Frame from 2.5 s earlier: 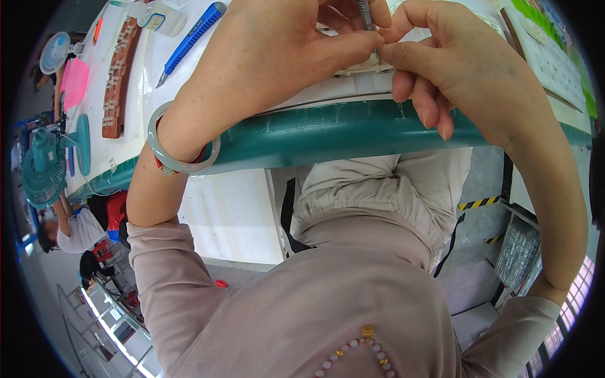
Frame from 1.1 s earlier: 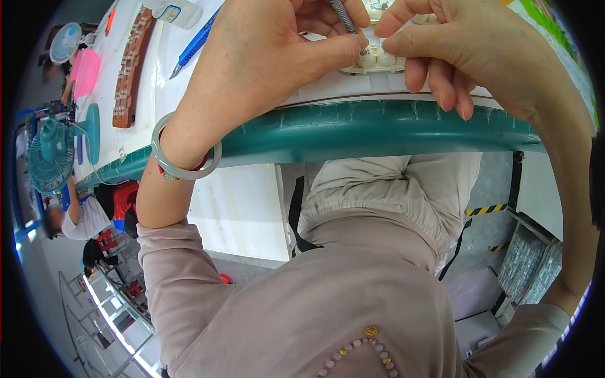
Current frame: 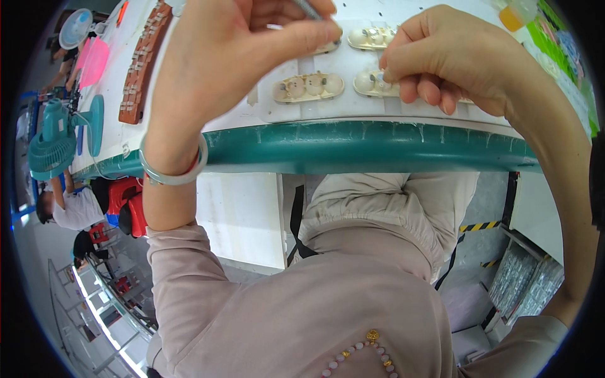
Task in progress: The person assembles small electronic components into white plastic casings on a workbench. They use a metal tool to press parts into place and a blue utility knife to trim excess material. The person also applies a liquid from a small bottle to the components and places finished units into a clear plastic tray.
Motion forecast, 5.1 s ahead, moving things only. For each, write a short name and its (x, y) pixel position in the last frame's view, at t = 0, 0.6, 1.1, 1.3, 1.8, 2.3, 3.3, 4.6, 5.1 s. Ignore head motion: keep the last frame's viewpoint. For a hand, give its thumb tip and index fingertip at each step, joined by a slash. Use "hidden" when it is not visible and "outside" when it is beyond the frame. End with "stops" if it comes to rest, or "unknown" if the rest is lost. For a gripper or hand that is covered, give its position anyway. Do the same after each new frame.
short metal rod tool with white tip: (310, 11) (278, 46) (287, 46) (281, 50) (284, 54) (248, 50) (254, 66) stops
left hand: (320, 33)/(320, 14) (305, 76)/(301, 59) (305, 78)/(302, 57) (299, 81)/(298, 59) (297, 80)/(302, 61) (272, 73)/(271, 55) (280, 82)/(276, 69) (275, 84)/(277, 71) (274, 81)/(272, 71)
right hand: (392, 68)/(397, 76) (396, 70)/(397, 68) (403, 69)/(404, 80) (395, 48)/(392, 57) (337, 71)/(339, 92) (322, 72)/(338, 92) (322, 72)/(334, 87) (306, 69)/(321, 78) (312, 74)/(324, 79)

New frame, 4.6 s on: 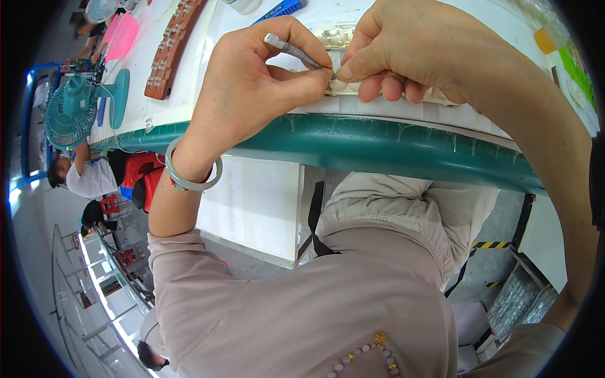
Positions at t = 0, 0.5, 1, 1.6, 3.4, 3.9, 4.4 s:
short metal rod tool with white tip: (298, 54) (300, 54) (261, 59) (273, 20) outside outside outside
left hand: (317, 75)/(320, 62) (316, 72)/(315, 61) (284, 59)/(283, 54) (288, 20)/(295, 14) outside outside outside
right hand: (351, 63)/(363, 75) (355, 69)/(365, 76) (343, 77)/(359, 82) (335, 109)/(329, 102) outside outside outside

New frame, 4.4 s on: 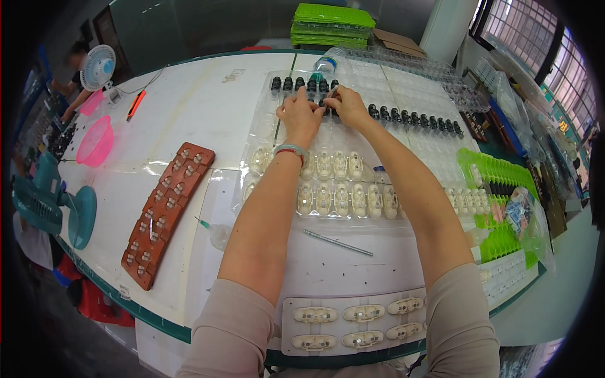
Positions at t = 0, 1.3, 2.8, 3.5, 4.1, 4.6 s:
short metal rod tool with white tip: (331, 94) (340, 98) (366, 100) (380, 101) (393, 101) (397, 106)
left hand: (320, 111)/(300, 87) (335, 113)/(323, 97) (345, 116)/(351, 90) (343, 120)/(355, 91) (359, 118)/(364, 91) (373, 121)/(375, 94)
right hand: (324, 99)/(332, 98) (336, 102)/(343, 102) (360, 104)/(367, 106) (372, 108)/(378, 108) (388, 103)/(394, 104) (388, 106)/(392, 110)

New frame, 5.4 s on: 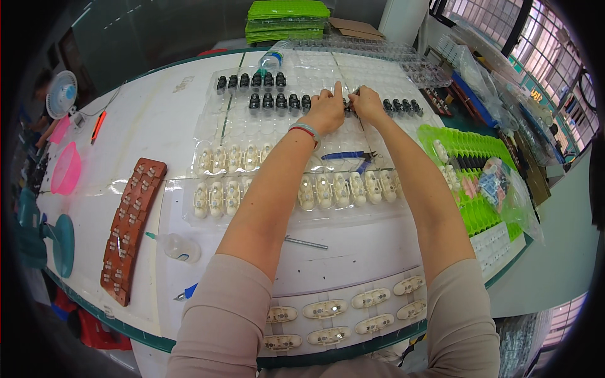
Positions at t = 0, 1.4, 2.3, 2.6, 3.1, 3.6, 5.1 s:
short metal rod tool with white tip: (354, 94) (360, 89) (351, 93) (348, 93) (348, 93) (351, 92) (293, 246)
left hand: (337, 112)/(336, 84) (331, 107)/(336, 84) (326, 108)/(340, 107) (320, 105)/(339, 106) (319, 104)/(340, 106) (321, 106)/(339, 106) (384, 112)/(393, 98)
right hand: (350, 92)/(358, 95) (350, 90)/(354, 94) (343, 96)/(350, 100) (342, 97)/(348, 99) (343, 96)/(349, 99) (343, 96)/(350, 97) (306, 255)/(312, 244)

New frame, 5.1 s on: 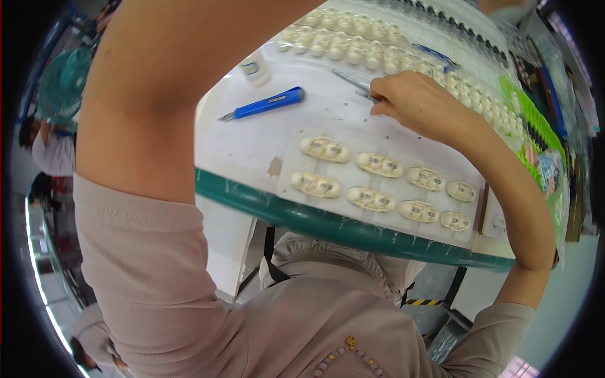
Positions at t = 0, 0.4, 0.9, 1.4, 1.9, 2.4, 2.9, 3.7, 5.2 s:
short metal rod tool with white tip: (370, 96) (363, 72) (353, 41) (446, 115) (426, 116) (496, 132) (544, 157) (537, 162) (449, 137)
left hand: (481, 11)/(489, 9) (285, 79)/(290, 45) (270, 106)/(271, 90) (271, 112)/(270, 96) (312, 126)/(314, 75) (479, 172)/(479, 150) (541, 178)/(541, 170) (538, 183)/(540, 174) (449, 135)/(437, 126)
right hand: (380, 109)/(387, 103) (321, 64)/(323, 55) (358, 52)/(371, 50) (440, 120)/(442, 116) (428, 124)/(434, 124) (507, 176)/(498, 165) (548, 183)/(538, 177) (544, 191)/(533, 187) (541, 195)/(539, 189)

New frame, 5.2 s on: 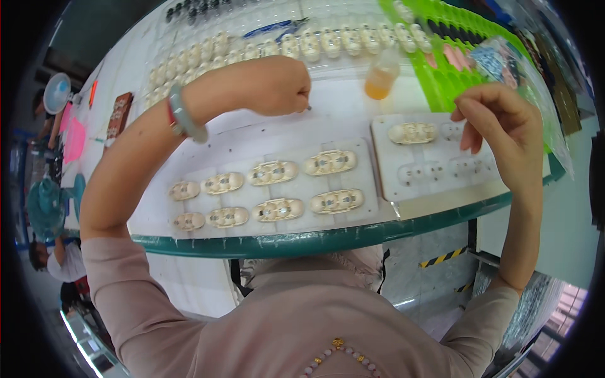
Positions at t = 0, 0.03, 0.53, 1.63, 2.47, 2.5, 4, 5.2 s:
short metal rod tool with white tip: (308, 107) (308, 108) (302, 110) (153, 240) (154, 251) stops
blue utility knife: (155, 168) (155, 168) (155, 168) (151, 178) (161, 243) stops
left hand: (301, 106)/(290, 103) (301, 105)/(289, 103) (298, 107)/(282, 111) (151, 243)/(154, 234) (154, 244)/(152, 245) stops
right hand: (465, 107)/(459, 100) (463, 113)/(456, 107) (441, 159)/(438, 157) (165, 172)/(156, 161) (162, 252)/(164, 247) stops

